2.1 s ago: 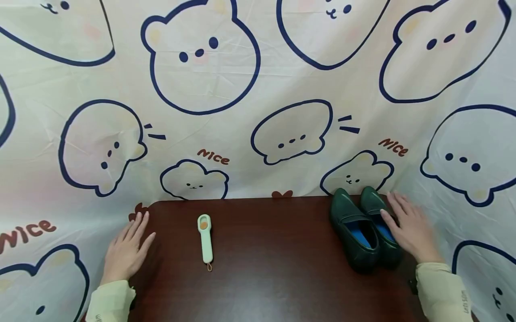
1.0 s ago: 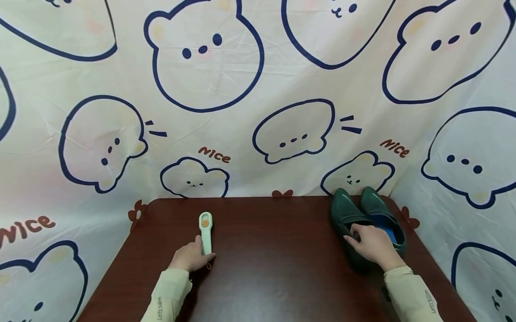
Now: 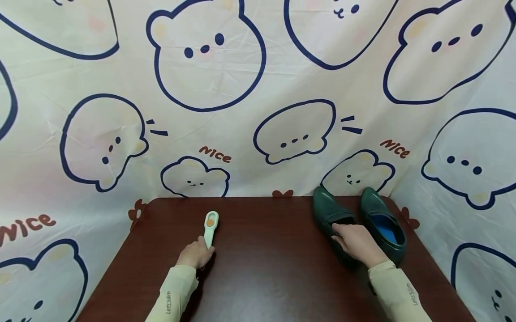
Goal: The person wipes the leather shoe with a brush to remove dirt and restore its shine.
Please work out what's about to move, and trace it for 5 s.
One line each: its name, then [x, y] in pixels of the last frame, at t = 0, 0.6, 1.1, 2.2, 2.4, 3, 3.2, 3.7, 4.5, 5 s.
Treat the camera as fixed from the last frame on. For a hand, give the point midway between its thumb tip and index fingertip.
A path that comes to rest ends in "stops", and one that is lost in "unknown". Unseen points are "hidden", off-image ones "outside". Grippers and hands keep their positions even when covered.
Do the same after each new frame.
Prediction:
pale green shoe brush: [210, 231] [210, 231] [210, 231] [211, 231] [210, 232] [211, 231] [211, 232] [211, 232] [228, 217] [264, 227]
dark green leather loafer: [335, 224] [292, 228] [289, 227] [278, 225] [278, 225] [278, 225] [280, 223] [281, 219] [278, 219] [276, 219]
left hand: [202, 247] [201, 248] [201, 248] [202, 248] [202, 248] [201, 249] [202, 248] [201, 246] [217, 238] [252, 245]
right hand: [330, 238] [304, 233] [307, 223] [295, 219] [297, 216] [300, 213] [302, 211] [305, 207] [305, 198] [296, 197]

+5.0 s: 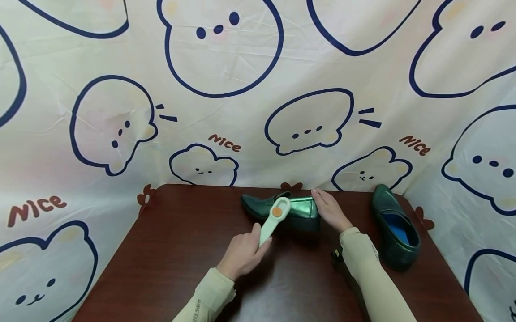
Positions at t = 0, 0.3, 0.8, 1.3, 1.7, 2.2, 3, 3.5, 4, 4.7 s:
pale green shoe brush: [272, 221] [283, 222] [298, 222] [296, 222] [288, 222] [263, 221] [297, 217] [282, 218] [278, 215] [293, 214]
left hand: [260, 238] [270, 239] [285, 238] [285, 240] [277, 239] [253, 238] [285, 234] [271, 236] [268, 232] [283, 230]

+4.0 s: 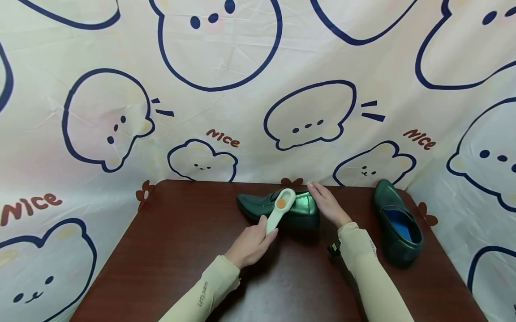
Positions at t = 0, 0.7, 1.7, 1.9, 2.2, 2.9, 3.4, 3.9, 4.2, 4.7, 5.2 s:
pale green shoe brush: [277, 212] [293, 211] [273, 211] [282, 210] [299, 216] [281, 219] [264, 217] [296, 212] [297, 210] [279, 213] [267, 216]
left hand: [267, 230] [282, 228] [263, 230] [271, 228] [285, 232] [268, 235] [252, 236] [282, 229] [286, 227] [268, 229] [254, 233]

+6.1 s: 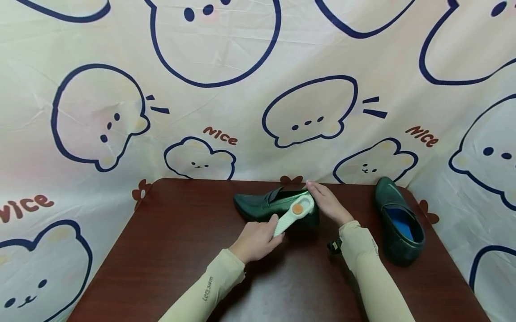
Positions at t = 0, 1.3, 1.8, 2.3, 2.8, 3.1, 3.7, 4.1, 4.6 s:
pale green shoe brush: [291, 216] [283, 210] [286, 210] [265, 214] [280, 214] [295, 218] [280, 220] [266, 223] [293, 227]
left hand: [274, 230] [270, 225] [272, 226] [252, 232] [265, 230] [279, 231] [265, 232] [251, 237] [274, 235]

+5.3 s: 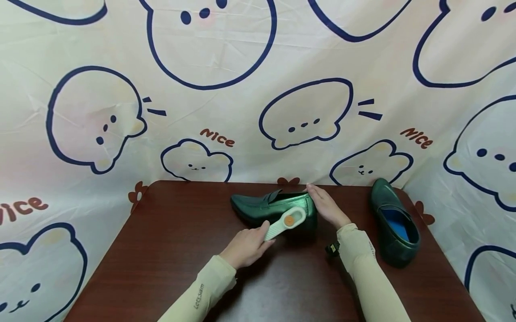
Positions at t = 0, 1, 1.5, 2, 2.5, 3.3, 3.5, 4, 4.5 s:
pale green shoe brush: [282, 225] [280, 218] [274, 217] [256, 224] [242, 220] [268, 213] [263, 216] [258, 220] [233, 222]
left hand: [265, 236] [266, 233] [261, 231] [244, 237] [230, 236] [255, 227] [250, 231] [245, 234] [223, 237]

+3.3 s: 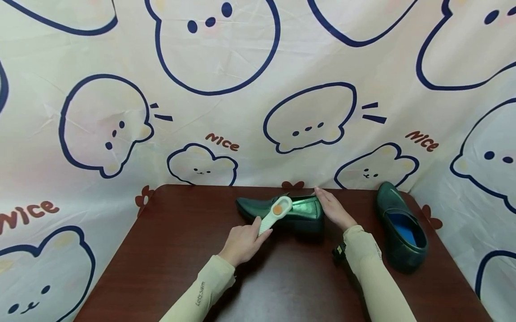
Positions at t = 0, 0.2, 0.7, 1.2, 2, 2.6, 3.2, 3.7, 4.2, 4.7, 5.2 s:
pale green shoe brush: [272, 216] [267, 219] [262, 223] [238, 225] [279, 224] [253, 224] [250, 218] [264, 218] [252, 223] [229, 217] [254, 218]
left hand: [260, 230] [255, 234] [250, 237] [228, 240] [262, 235] [240, 235] [240, 234] [253, 233] [239, 236] [218, 229] [240, 231]

